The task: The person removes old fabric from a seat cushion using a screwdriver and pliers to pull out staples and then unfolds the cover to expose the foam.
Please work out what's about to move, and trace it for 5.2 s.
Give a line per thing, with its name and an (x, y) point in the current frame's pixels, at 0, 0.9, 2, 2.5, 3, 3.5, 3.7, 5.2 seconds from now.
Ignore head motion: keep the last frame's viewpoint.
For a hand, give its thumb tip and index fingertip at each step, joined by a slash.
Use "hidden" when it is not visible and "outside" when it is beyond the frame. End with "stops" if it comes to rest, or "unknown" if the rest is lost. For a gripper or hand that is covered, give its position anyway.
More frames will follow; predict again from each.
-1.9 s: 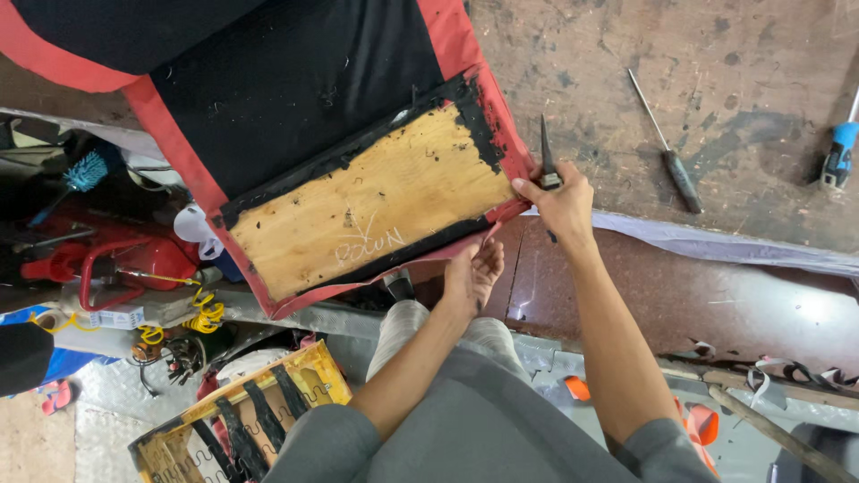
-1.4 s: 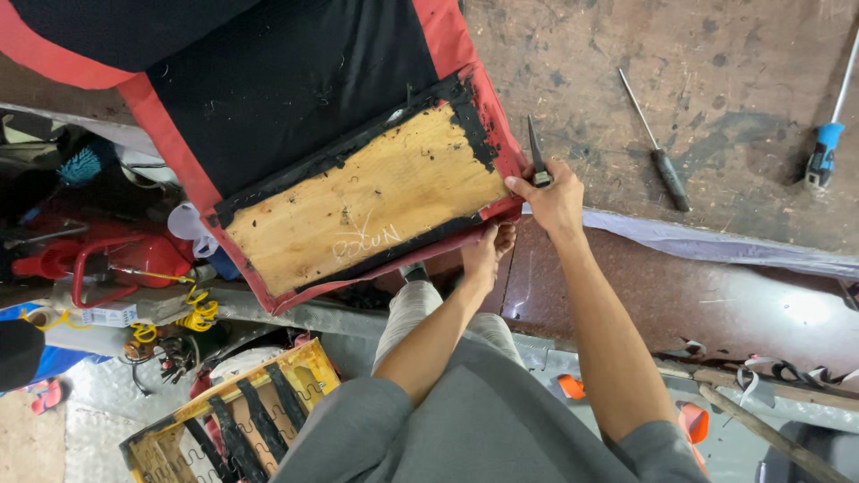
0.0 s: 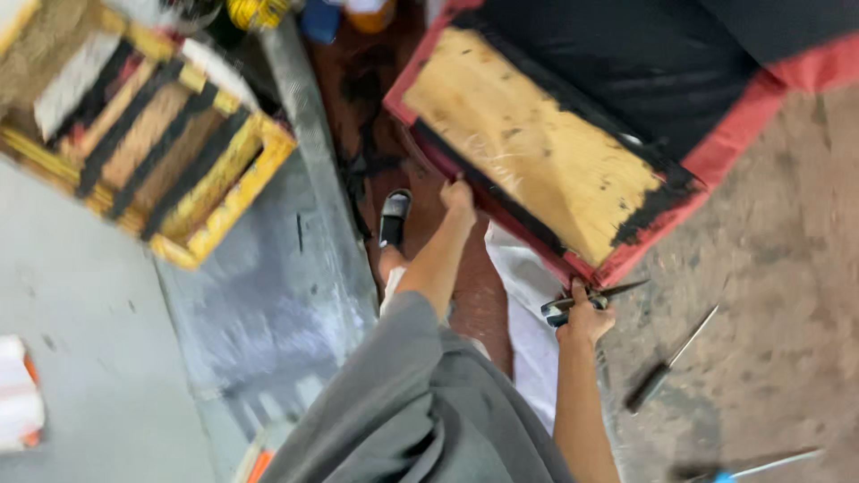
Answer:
red and black seat cover with foam and plywood panel: (604, 87) outside outside outside outside outside outside outside
blue-handled needle-nose pliers: (588, 301) (717, 192) (709, 303) stops
left hand: (459, 163)/(457, 162) (553, 194)/(561, 197) (436, 187)/(440, 137) (412, 113)/(422, 85) outside outside outside (505, 159)/(523, 133)
right hand: (575, 281)/(592, 281) (722, 145)/(742, 148) (610, 228)/(624, 223) (500, 187)/(501, 188) (504, 191)/(505, 192) (513, 211)/(511, 208) (519, 218)/(519, 214) (672, 234)/(693, 217)

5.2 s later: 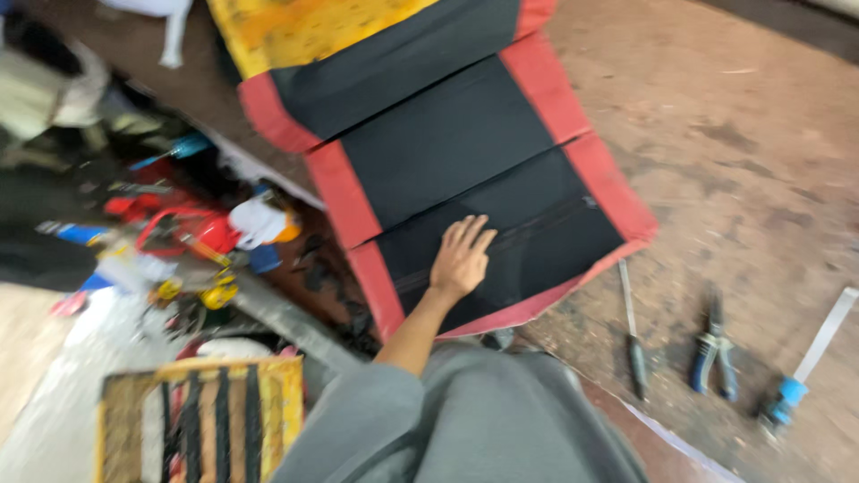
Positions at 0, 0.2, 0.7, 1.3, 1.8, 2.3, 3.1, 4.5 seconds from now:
red and black seat cover with foam and plywood panel: (436, 134) (437, 143) (433, 139) (433, 139) (433, 139) (438, 125) (452, 142) (437, 155)
left hand: (483, 254)/(492, 230) (485, 256)/(496, 235) (472, 272)/(484, 250) (468, 274)/(480, 251) (470, 267)/(481, 246) (423, 150)/(391, 122) (481, 307)/(491, 270) (475, 354)/(477, 312)
right hand: (597, 315)/(617, 294) (588, 289)/(603, 269) (612, 256)/(625, 236) (618, 257)/(625, 241) (612, 267)/(616, 252) (582, 272)/(588, 262) (577, 302)/(588, 297) (597, 314)/(602, 323)

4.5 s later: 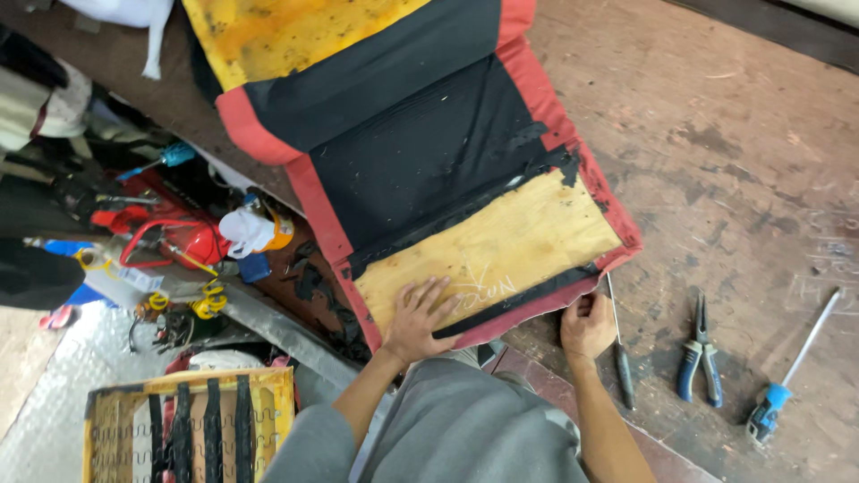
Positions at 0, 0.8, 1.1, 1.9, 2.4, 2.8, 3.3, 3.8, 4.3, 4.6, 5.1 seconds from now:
red and black seat cover with foam and plywood panel: (409, 141) (417, 152) (420, 152) (483, 103) (405, 59) (385, 17) (392, 9) (396, 13) (402, 2) (407, 6) (409, 19)
left hand: (459, 337)/(458, 296) (458, 339)/(458, 296) (457, 337)/(452, 298) (539, 310)/(529, 294) (494, 281)/(503, 235) (503, 215)/(496, 196) (493, 201)/(489, 199) (499, 210)/(488, 197) (495, 205)/(487, 201) (497, 205)/(488, 202) (499, 230)/(487, 217)
right hand: (577, 291)/(583, 300) (579, 295)/(584, 304) (582, 294)/(587, 297) (702, 220)/(715, 199) (585, 300)/(613, 295) (577, 283)/(603, 284) (576, 275)/(598, 274) (581, 282)/(596, 276) (579, 284)/(594, 277) (582, 288)/(596, 281) (580, 299)/(593, 290)

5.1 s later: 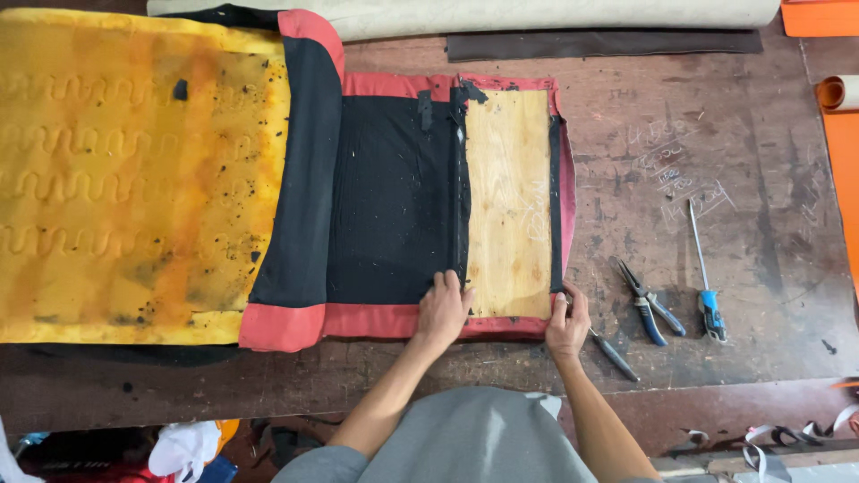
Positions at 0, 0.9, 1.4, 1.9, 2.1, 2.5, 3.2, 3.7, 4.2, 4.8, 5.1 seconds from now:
red and black seat cover with foam and plywood panel: (298, 181) (303, 188) (310, 202) (318, 217) (318, 219) (320, 218) (318, 219) (320, 232) (322, 230) (318, 236) (314, 243)
black-handled screwdriver: (608, 352) (608, 352) (608, 352) (608, 352) (608, 352) (608, 352) (608, 352) (592, 338) (622, 340) (512, 319) (491, 320)
left hand: (471, 288)/(454, 285) (460, 296)/(448, 298) (456, 300)/(449, 310) (464, 309)/(448, 314) (461, 311)/(448, 316) (457, 308)/(447, 316) (457, 311)/(447, 318) (457, 311)/(449, 309) (456, 312)/(449, 310) (455, 317)/(451, 316) (463, 332)/(465, 319)
right hand: (562, 296)/(564, 283) (560, 292)/(563, 282) (564, 297)/(568, 286) (562, 296)/(564, 285) (561, 298)/(563, 287) (566, 299)/(564, 288) (568, 301)/(565, 290) (592, 354)/(601, 339) (623, 366)/(630, 357) (536, 352)/(524, 324) (518, 350)/(504, 323)

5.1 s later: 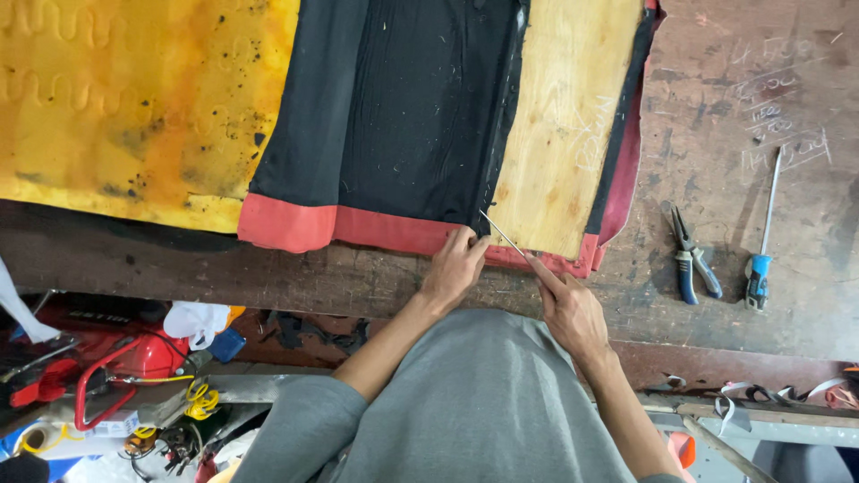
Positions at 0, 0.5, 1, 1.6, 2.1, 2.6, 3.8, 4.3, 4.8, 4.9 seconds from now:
red and black seat cover with foam and plywood panel: (322, 118) (333, 118) (337, 119) (333, 121) (330, 130) (336, 136) (358, 153) (353, 148) (359, 132) (358, 140)
black-handled screwdriver: (529, 260) (538, 268) (530, 271) (527, 274) (528, 274) (528, 278) (534, 253) (525, 275) (536, 278) (540, 274)
left hand: (483, 252)/(488, 237) (476, 245)/(476, 234) (475, 244)/(475, 237) (476, 247)/(477, 240) (479, 253)/(470, 234) (480, 258)/(470, 226) (563, 196)/(590, 177) stops
right hand: (540, 284)/(532, 253) (545, 290)/(539, 260) (544, 299)/(535, 265) (539, 301)/(528, 269) (543, 302)/(530, 272) (548, 306)/(531, 276) (569, 281)/(537, 255) (549, 304)/(529, 277) (559, 312)/(540, 278) (559, 308)/(542, 274)

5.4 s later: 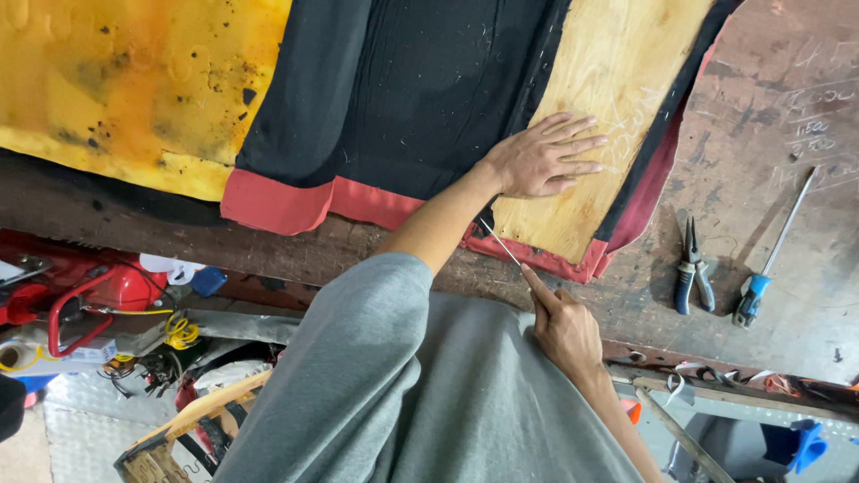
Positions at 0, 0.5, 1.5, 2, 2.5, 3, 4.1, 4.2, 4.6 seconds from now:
red and black seat cover with foam and plywood panel: (349, 107) (350, 113) (350, 110) (339, 90) (338, 89) (340, 83) (348, 111) (344, 102) (346, 116)
black-handled screwdriver: (522, 267) (522, 265) (511, 270) (507, 266) (510, 255) (508, 254) (485, 251) (507, 234) (523, 252)
right hand: (535, 299)/(526, 265) (539, 301)/(524, 263) (524, 297)/(516, 265) (521, 297)/(511, 265) (524, 275)/(510, 252) (523, 281)/(514, 251) (496, 258)/(507, 255) (523, 255)/(518, 244) (553, 277)/(530, 252)

